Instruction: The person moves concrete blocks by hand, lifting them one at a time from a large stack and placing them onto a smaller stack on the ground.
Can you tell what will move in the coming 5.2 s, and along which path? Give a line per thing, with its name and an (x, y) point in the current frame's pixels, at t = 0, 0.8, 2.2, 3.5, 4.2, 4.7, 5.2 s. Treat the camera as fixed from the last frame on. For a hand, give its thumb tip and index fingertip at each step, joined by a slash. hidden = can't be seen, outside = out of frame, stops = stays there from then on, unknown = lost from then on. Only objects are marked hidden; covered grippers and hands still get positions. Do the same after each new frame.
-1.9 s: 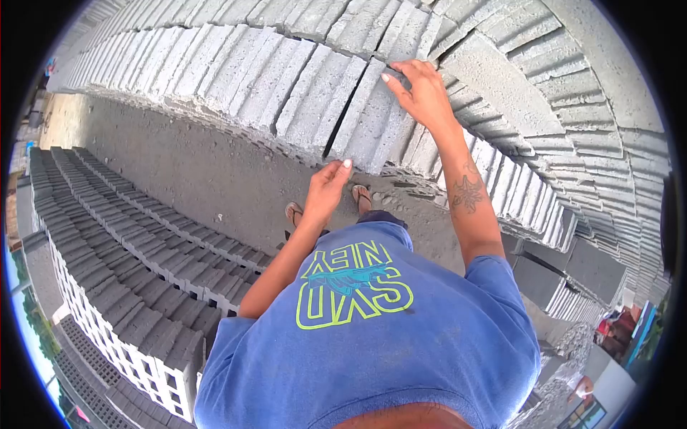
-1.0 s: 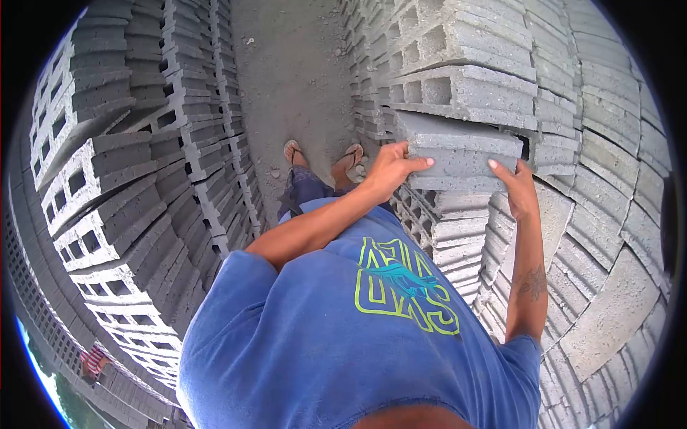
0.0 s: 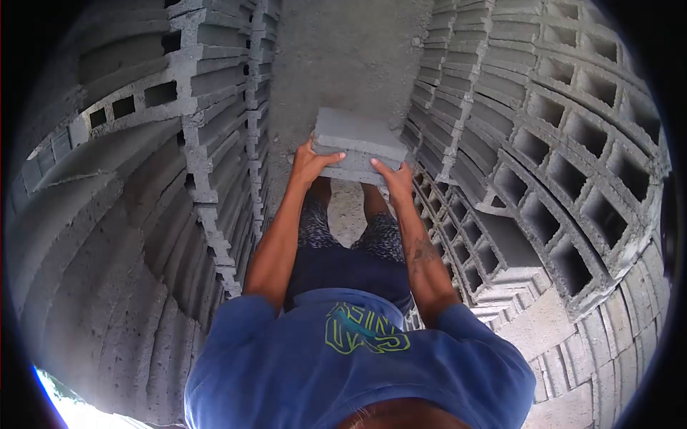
gray hollow concrete block: (547, 231) (547, 231) (494, 247) (351, 96) (350, 104) stops
gray hollow concrete block: (574, 184) (574, 184) (574, 184) (574, 184) (591, 208) (579, 213) (576, 187)
left hand: (343, 154)/(331, 140) (428, 173)/(426, 168) (489, 320)/(488, 284) (334, 107)/(315, 91) (627, 260)/(620, 246) (615, 256)/(609, 241) (603, 252)/(599, 225)
right hand: (371, 160)/(384, 154) (468, 248)/(479, 235) (554, 297)/(555, 275) (410, 122)/(420, 122) (644, 269)/(637, 259) (634, 255)/(627, 233) (612, 250)/(614, 242)

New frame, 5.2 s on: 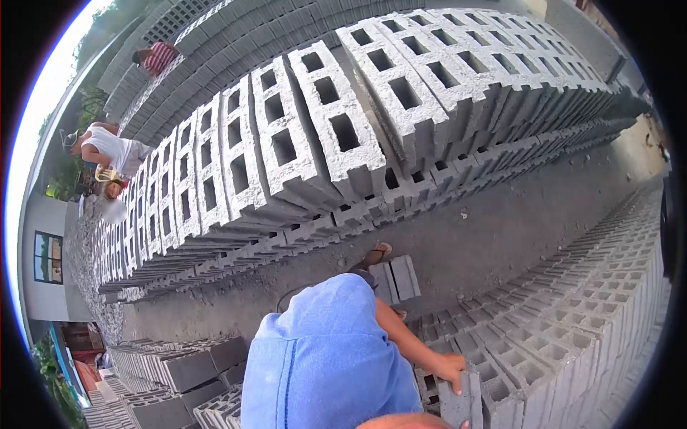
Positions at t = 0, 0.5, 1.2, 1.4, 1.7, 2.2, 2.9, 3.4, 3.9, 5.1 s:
gray hollow concrete block: (459, 399) (456, 350) (429, 272) stops
gray hollow concrete block: (500, 391) (500, 391) (500, 391) (500, 391) (500, 391) (500, 391) (481, 414) (467, 394) (477, 304) (447, 264)
left hand: (456, 391)/(461, 385) (466, 323)/(463, 316) (430, 267)/(427, 257) (422, 267)/(420, 258) (423, 265)/(421, 256) (450, 303)/(451, 301) (488, 409)/(486, 399) (471, 379)/(468, 370) (480, 276)/(480, 277) (437, 255)/(430, 242)
right hand: (460, 424)/outside (469, 365)/(484, 374) (448, 279)/(449, 290) (443, 276)/(441, 289) (437, 276)/(438, 290) (437, 350)/(435, 349) outside outside/(473, 426) (499, 318)/(503, 333) (450, 273)/(458, 289)

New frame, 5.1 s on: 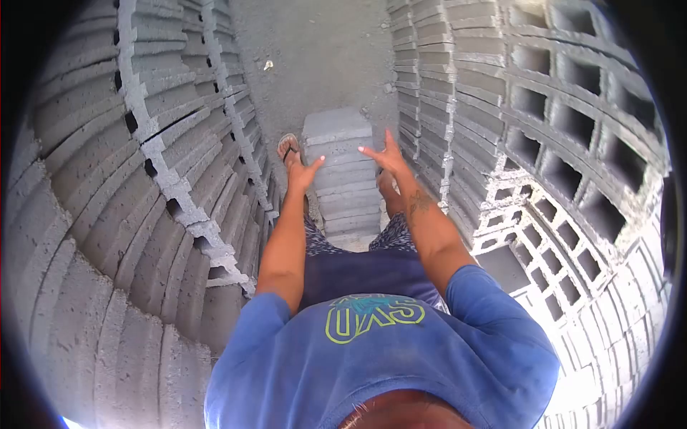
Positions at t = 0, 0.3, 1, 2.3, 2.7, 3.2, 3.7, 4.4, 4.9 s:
gray hollow concrete block: (580, 188) (580, 188) (600, 198) (336, 117) (333, 110) (335, 116) stops
gray hollow concrete block: (588, 129) (588, 129) (588, 129) (588, 129) (588, 129) (588, 129) (607, 135) (585, 187) (537, 207)
left hand: (323, 158)/(300, 154) (470, 204)/(468, 198) (627, 253)/(616, 248) (317, 119)/(307, 118) (317, 114)/(305, 117) (482, 167)/(476, 158) (656, 219)/(624, 146) (613, 244)/(615, 208) (567, 268)/(550, 207)
right hand: (358, 150)/(385, 128) (519, 259)/(523, 253) (656, 240)/(640, 223) (353, 109)/(364, 106) (342, 105)/(358, 105) (505, 211)/(510, 200) unknown

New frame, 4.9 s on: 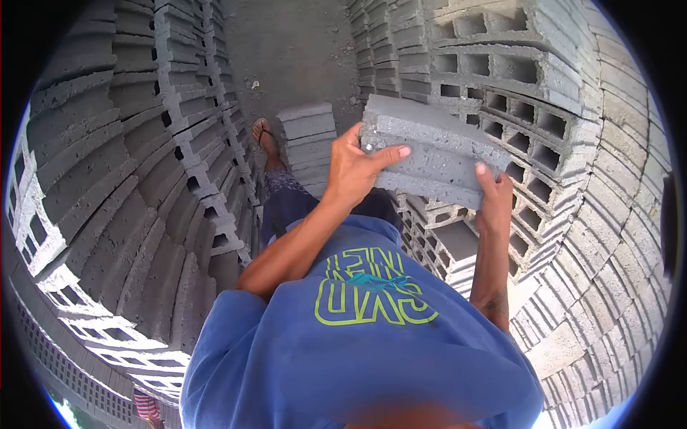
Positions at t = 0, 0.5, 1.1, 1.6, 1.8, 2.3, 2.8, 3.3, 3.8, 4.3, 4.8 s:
gray hollow concrete block: (432, 152) (316, 90) (302, 95) stops
gray hollow concrete block: (505, 70) (505, 70) (505, 70) (505, 70) (519, 84) (497, 90) (369, 51) (297, 63) stops
gray hollow concrete block: (499, 21) (499, 21) (499, 21) (499, 21) (499, 21) (499, 21) (499, 21) (499, 21) (499, 21) (499, 21) (540, 42)
left hand: (409, 150)/(398, 130) (297, 91)/(286, 85) (289, 100)/(277, 102) (499, 64)/(487, 68) (554, 86)/(531, 87) (508, 69)/(497, 63) (337, 31)/(327, 35) (287, 65)/(279, 67) (283, 81)/(266, 79) (528, 18)/(510, 14) (529, 35)/(517, 35)
right hand: (475, 159)/(473, 163) (339, 73)/(348, 83) (313, 86)/(330, 94) (568, 117)/(541, 100) (618, 116)/(603, 106) (556, 81)/(548, 78) (397, 32)/(409, 27) (305, 54)/(317, 60) (318, 65)/(341, 58) (615, 78)/(597, 68) (582, 41)/(574, 54)

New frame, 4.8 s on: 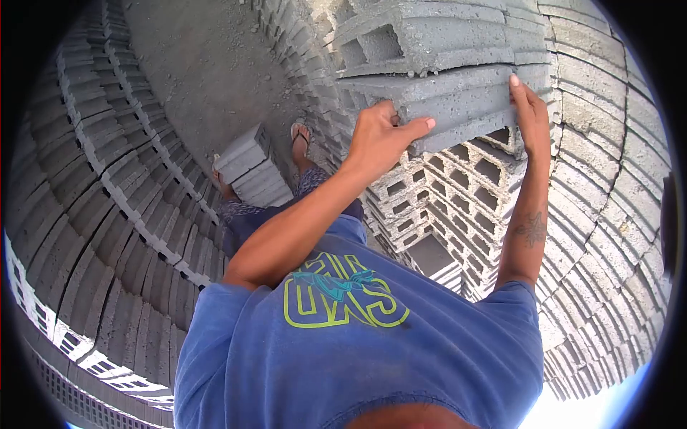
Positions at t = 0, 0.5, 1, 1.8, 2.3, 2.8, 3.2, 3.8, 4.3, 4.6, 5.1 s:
gray hollow concrete block: (451, 107) (351, 130) (227, 133) (225, 138) (225, 138) (225, 138) (225, 138) (225, 138) (225, 138) hidden hidden
gray hollow concrete block: (424, 43) (424, 43) (424, 43) (424, 43) (445, 42) (387, 72) (243, 96) (204, 111) stops
gray hollow concrete block: hidden (404, 4) (404, 4) (404, 4) (404, 4) (404, 4) (404, 4) (404, 4) (404, 4) (404, 4) (417, 22)
left hand: (424, 127)/(413, 123) (271, 158)/(276, 143) (202, 153)/(197, 152) (217, 154)/(204, 154) (442, 37)/(420, 44) (318, 75)/(321, 61) (155, 112)/(172, 92) (191, 118)/(192, 119) (205, 132)/(192, 135) (233, 49)/(239, 59) outside/(395, 2)
right hand: (518, 78)/(510, 84) (359, 136)/(380, 117) (229, 125)/(246, 120) (257, 141)/(270, 119) (526, 86)/(521, 72) (421, 39)/(450, 45) (204, 110)/(245, 82) (211, 106)/(225, 101) (226, 116)/(242, 97) (259, 70)/(268, 62) outside

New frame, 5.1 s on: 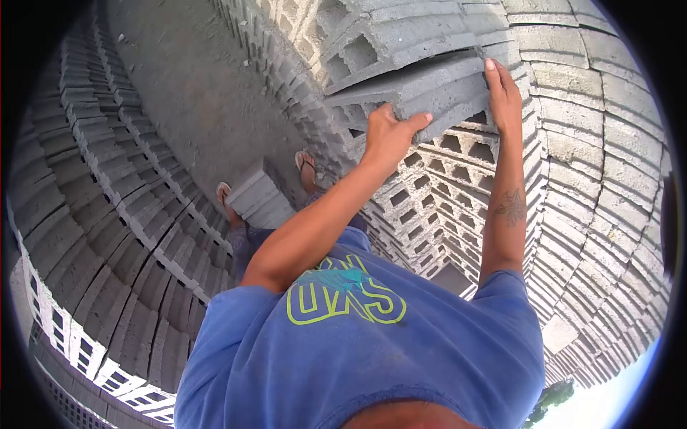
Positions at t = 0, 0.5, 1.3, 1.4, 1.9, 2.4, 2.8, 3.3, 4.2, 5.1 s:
gray hollow concrete block: (419, 99) (385, 142) (225, 173) (226, 174) (231, 171) stops
gray hollow concrete block: (397, 43) (397, 43) (397, 43) (397, 43) (397, 43) (408, 55) (394, 67) (287, 99) (210, 152) (177, 129)
left hand: (427, 112)/(408, 118) (330, 178)/(327, 155) (215, 182)/(212, 183) (218, 182)/(215, 184) (225, 193)/(213, 194) (393, 47)/(380, 62) (367, 58)/(352, 67) (239, 122)/(244, 108) (206, 159)/(204, 163) (246, 95)/(248, 93)
right hand: (488, 64)/(492, 64) (443, 113)/(428, 117) (223, 155)/(238, 145) (223, 156)/(238, 147) (258, 159)/(276, 143) (475, 105)/(456, 72) (448, 24)/(450, 37) (286, 93)/(316, 66) (223, 136)/(245, 139) (311, 81)/(311, 86)

